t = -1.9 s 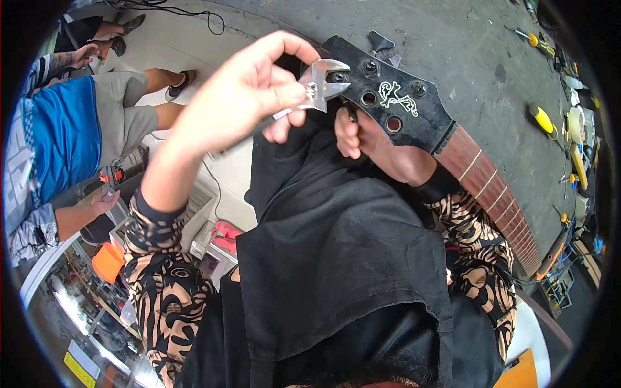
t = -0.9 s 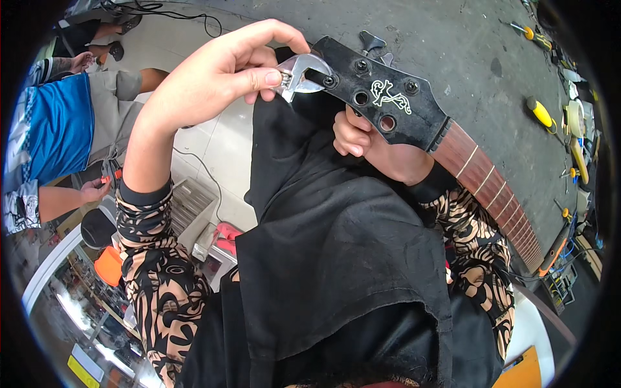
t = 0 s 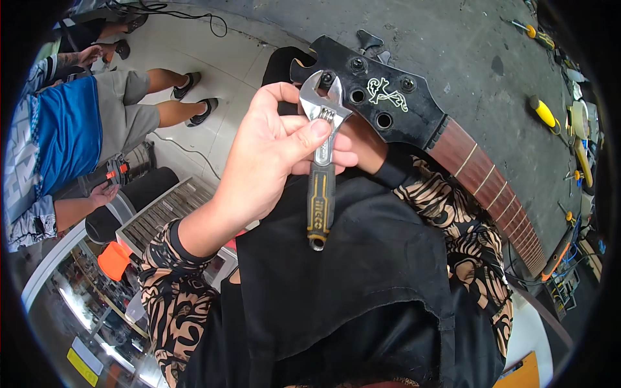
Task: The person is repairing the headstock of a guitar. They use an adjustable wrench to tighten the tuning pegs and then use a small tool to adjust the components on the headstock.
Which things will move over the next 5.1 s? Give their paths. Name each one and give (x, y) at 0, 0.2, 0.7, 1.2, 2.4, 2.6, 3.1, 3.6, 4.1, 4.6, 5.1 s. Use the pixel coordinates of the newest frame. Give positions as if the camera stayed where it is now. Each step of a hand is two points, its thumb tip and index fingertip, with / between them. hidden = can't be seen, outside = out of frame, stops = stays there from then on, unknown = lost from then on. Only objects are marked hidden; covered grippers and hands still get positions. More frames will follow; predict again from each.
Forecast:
guitar neck with black headstock: (462, 157) (460, 156) (462, 158) (461, 159) (456, 158) (451, 153) (447, 149) (447, 149) (445, 148) (447, 148) (443, 145)
adjustable wrench: (322, 155) (274, 142) (249, 87) (283, 135) hidden hidden hidden hidden outside stops
left hand: (323, 115)/(309, 98) (287, 111)/(279, 84) (283, 81)/(297, 53) (307, 103)/(297, 79) (297, 94)/(314, 76) (290, 87)/(311, 70) (296, 84)/(316, 65) (294, 86)/(310, 70) (294, 81)/(327, 63) (313, 81)/(303, 70) (317, 81)/(305, 70)
right hand: (317, 113)/(292, 115) (334, 109)/(319, 120) (381, 104)/(372, 128) (327, 109)/(309, 107) (351, 101)/(349, 126) (342, 103)/(348, 127) (345, 107)/(349, 128) (346, 104)/(351, 121) (341, 100)/(347, 118) (328, 92)/(321, 121) (323, 89)/(315, 114)

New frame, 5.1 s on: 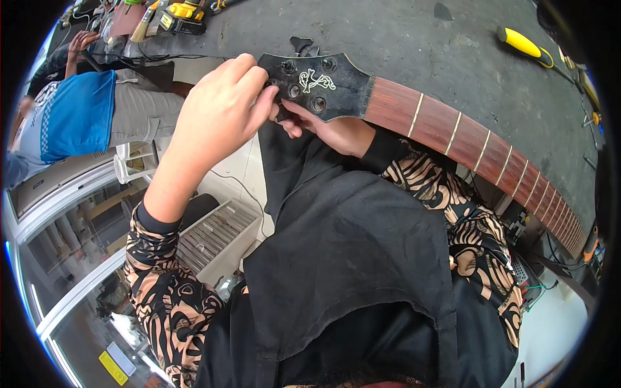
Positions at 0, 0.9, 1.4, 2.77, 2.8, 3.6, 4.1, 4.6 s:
guitar neck with black headstock: (416, 115) (419, 116) (419, 117) (415, 116) (415, 116) (412, 120) (410, 101) (405, 71)
black tuning peg: (283, 113) (290, 112) (283, 115) (290, 114) (290, 114) (304, 117) (316, 119) (333, 116)
small black tuner bushing nut: (269, 85) (274, 82) (269, 86) (276, 88) (275, 88) hidden hidden (288, 100)
left hand: (270, 89)/(258, 83) (276, 89)/(268, 80) (269, 90)/(265, 79) (274, 97)/(270, 82) (274, 96)/(269, 82) (225, 102)/(221, 92) (245, 77)/(241, 67) (287, 108)/(275, 99)
right hand: (283, 94)/(285, 116) (288, 96)/(280, 113) (284, 98)/(280, 115) (291, 99)/(281, 111) (292, 99)/(282, 111) (293, 125)/(293, 126) (299, 93)/(283, 116) (301, 116)/(299, 118)

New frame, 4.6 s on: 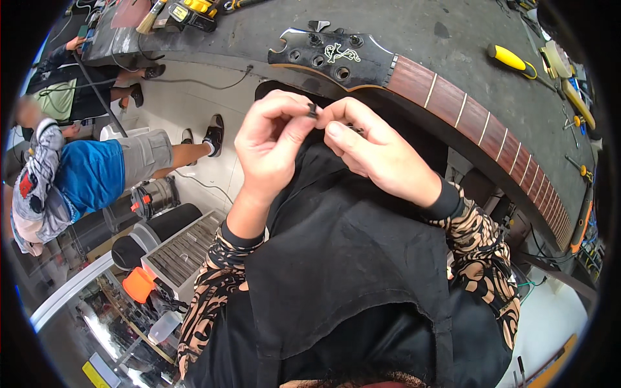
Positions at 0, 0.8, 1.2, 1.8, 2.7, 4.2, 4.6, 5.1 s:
guitar neck with black headstock: (432, 91) (432, 91) (432, 91) (435, 104) (415, 183) (400, 208) (400, 215) (404, 219)
left hand: (310, 118)/(301, 108) (360, 156)/(358, 140) (366, 168)/(368, 160) (321, 48)/(326, 30) (296, 143)/(296, 133) (298, 182)/(306, 171) (299, 189)/(299, 165) (304, 196)/(305, 177)
right hand: (327, 127)/(319, 129) (461, 93)/(458, 76) (529, 23)/(533, 15) (371, 145)/(355, 114) (329, 143)/(313, 134) (314, 162)/(301, 175) (319, 159)/(318, 175) (340, 169)/(331, 177)

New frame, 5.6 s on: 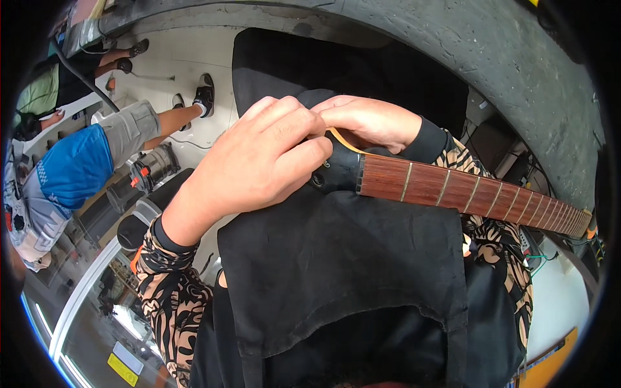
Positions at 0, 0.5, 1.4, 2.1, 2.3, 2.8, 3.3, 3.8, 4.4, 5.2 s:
guitar neck with black headstock: (408, 181) (401, 179) (396, 181) (400, 157) (400, 156) (413, 166) (426, 171) (425, 173) (434, 178) (437, 183)
adjustable wrench: hidden hidden hidden outside outside (224, 136) (232, 126) (285, 107) (322, 122) (320, 130)
small black tuner bushing nut: (320, 128) (320, 128) (320, 128) (320, 128) (320, 128) (320, 128) (320, 128) (329, 134) (342, 144) (341, 150)
left hand: (301, 159)/(320, 147) (302, 157)/(316, 151) (302, 161)/(313, 150) outside outside (243, 130)/(242, 120) (260, 125)/(287, 101) (301, 123)/(329, 98) (347, 117)/(333, 101) (346, 119)/(327, 106)
right hand: (309, 120)/(317, 142) (308, 123)/(297, 138) (307, 120)/(301, 136) (313, 101)/(302, 117) (307, 98)/(296, 115) (308, 101)/(287, 115) (313, 107)/(291, 118) (315, 109)/(290, 111) (329, 133)/(311, 120) (329, 125)/(317, 127)

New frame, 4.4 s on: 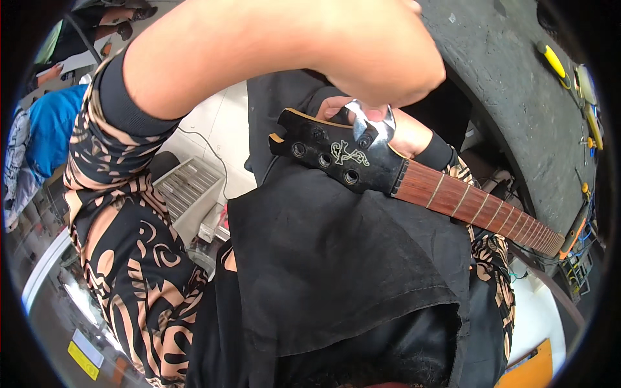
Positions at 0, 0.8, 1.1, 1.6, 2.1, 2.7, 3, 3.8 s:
adjustable wrench: (371, 113) (373, 122) (354, 121) (329, 115) (373, 114) (350, 125) (339, 114) (356, 119)
left hand: (378, 116)/(364, 97) (378, 117)/(358, 100) (356, 117)/(354, 98) (328, 123)/(318, 109) (386, 119)/(372, 99) (345, 129)/(341, 111) (337, 121)/(328, 104) (355, 120)/(360, 103)
right hand: (341, 130)/(322, 114) (342, 122)/(324, 122) (338, 126)/(320, 121) (336, 119)/(308, 117) (344, 121)/(331, 127) (346, 119)/(327, 114) (341, 117)/(318, 114) (346, 118)/(325, 117)

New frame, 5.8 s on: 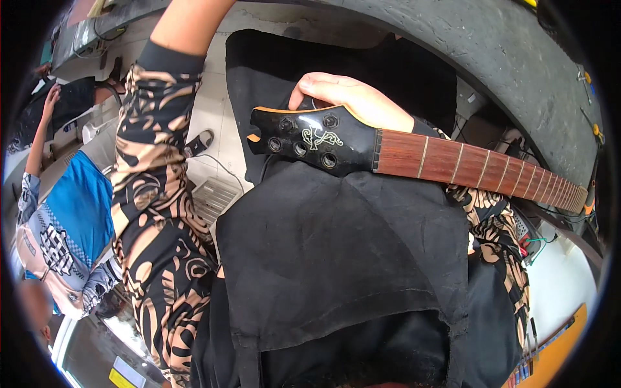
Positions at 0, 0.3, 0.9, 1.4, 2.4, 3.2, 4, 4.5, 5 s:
guitar neck with black headstock: (424, 157) (403, 163) (392, 181) (393, 183) (392, 181) (392, 178) (400, 172) (420, 166) (435, 165)
adjustable wrench: hidden hidden hidden hidden hidden outside outside (275, 1) (340, 102)
small black tuner bushing nut: (331, 121) (331, 121) (331, 121) (331, 121) (331, 121) (331, 121) (331, 121) (331, 121) (351, 134)
left hand: outside (286, 65)/(308, 56) (279, 169)/(290, 161) (280, 172)/(287, 170) (283, 173)/(299, 163) (288, 167)/(295, 167) outside outside (354, 103)/(331, 88)
right hand: (300, 85)/(291, 107) (286, 87)/(272, 99) (267, 110)/(254, 124) (268, 116)/(260, 127) (270, 110)/(261, 125) (271, 112)/(271, 130) (274, 106)/(268, 133) (303, 96)/(292, 118) (329, 105)/(316, 113)

